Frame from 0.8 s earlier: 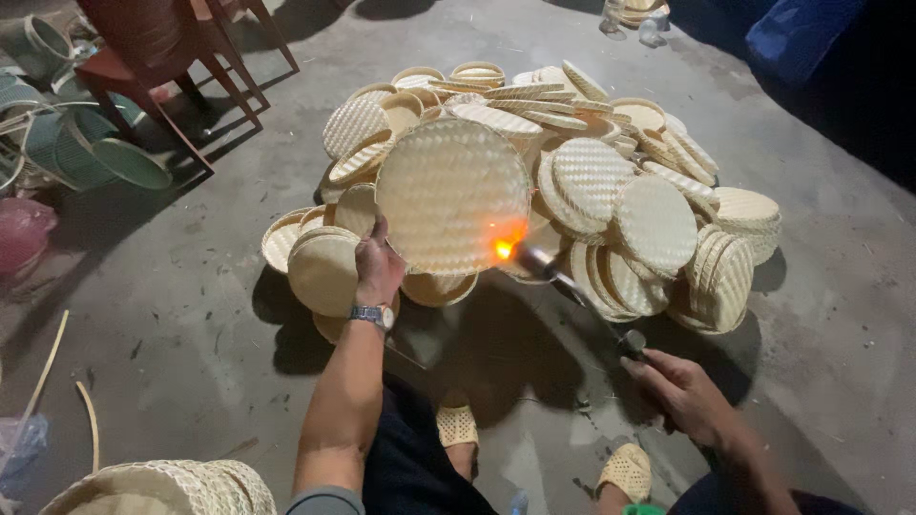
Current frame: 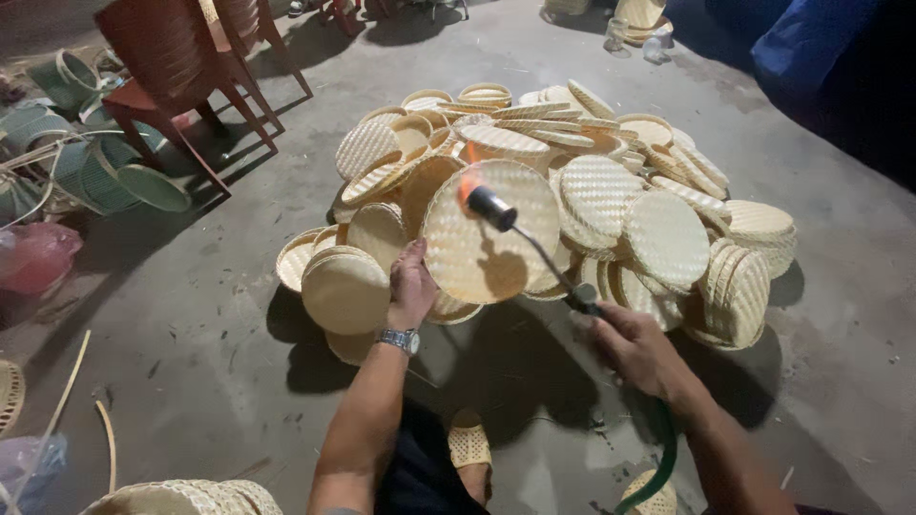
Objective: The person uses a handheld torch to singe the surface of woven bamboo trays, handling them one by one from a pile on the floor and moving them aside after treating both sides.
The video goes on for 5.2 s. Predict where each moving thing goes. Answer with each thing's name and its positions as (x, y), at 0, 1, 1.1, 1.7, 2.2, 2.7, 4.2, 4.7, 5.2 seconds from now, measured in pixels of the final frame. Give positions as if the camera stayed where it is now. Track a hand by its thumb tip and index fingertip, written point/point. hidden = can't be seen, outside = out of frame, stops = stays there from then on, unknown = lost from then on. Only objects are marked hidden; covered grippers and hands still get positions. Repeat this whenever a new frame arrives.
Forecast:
gas torch with green hose: (541, 253) (579, 297) (601, 269) (540, 284) (552, 287) (577, 262) (625, 213) (582, 245) (544, 312)
round woven bamboo tray: (491, 232) (463, 213) (471, 221) (464, 240) (445, 247) (440, 216) (555, 313) (543, 367) (500, 262)
left hand: (418, 240)/(436, 235) (390, 238)/(406, 223) (406, 241)/(422, 232) (441, 248)/(450, 236) (436, 248)/(444, 237) (478, 285)/(480, 276) (527, 297)/(513, 257) (508, 289)/(512, 289) (429, 245)/(437, 249)
right hand: (604, 326)/(588, 317) (628, 363)/(613, 355) (642, 341)/(628, 337) (596, 345)/(594, 356) (611, 353)/(594, 352) (631, 334)/(616, 328) (617, 308)/(630, 301) (615, 325)/(613, 314) (604, 374)/(598, 376)

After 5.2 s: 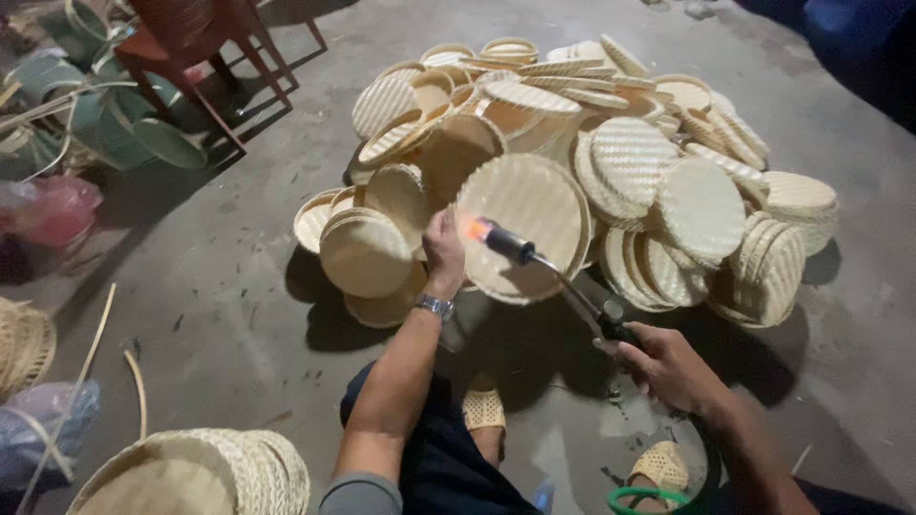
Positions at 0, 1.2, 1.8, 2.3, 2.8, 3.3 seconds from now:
gas torch with green hose: (567, 282) (610, 263) (616, 226) (615, 250) (604, 239) (549, 224)
round woven bamboo tray: (522, 229) (483, 204) (495, 217) (500, 217) (504, 216) (495, 212)
left hand: (449, 210)/(458, 214) (410, 200)/(417, 198) (429, 201)/(435, 200) (434, 202)/(438, 202) (430, 204)/(438, 205) (414, 205)/(425, 207)
right hand: (626, 347)/(620, 348) (659, 327)/(658, 320) (655, 286)/(650, 283) (644, 314)/(638, 310) (646, 320)/(643, 317) (614, 296)/(605, 289)

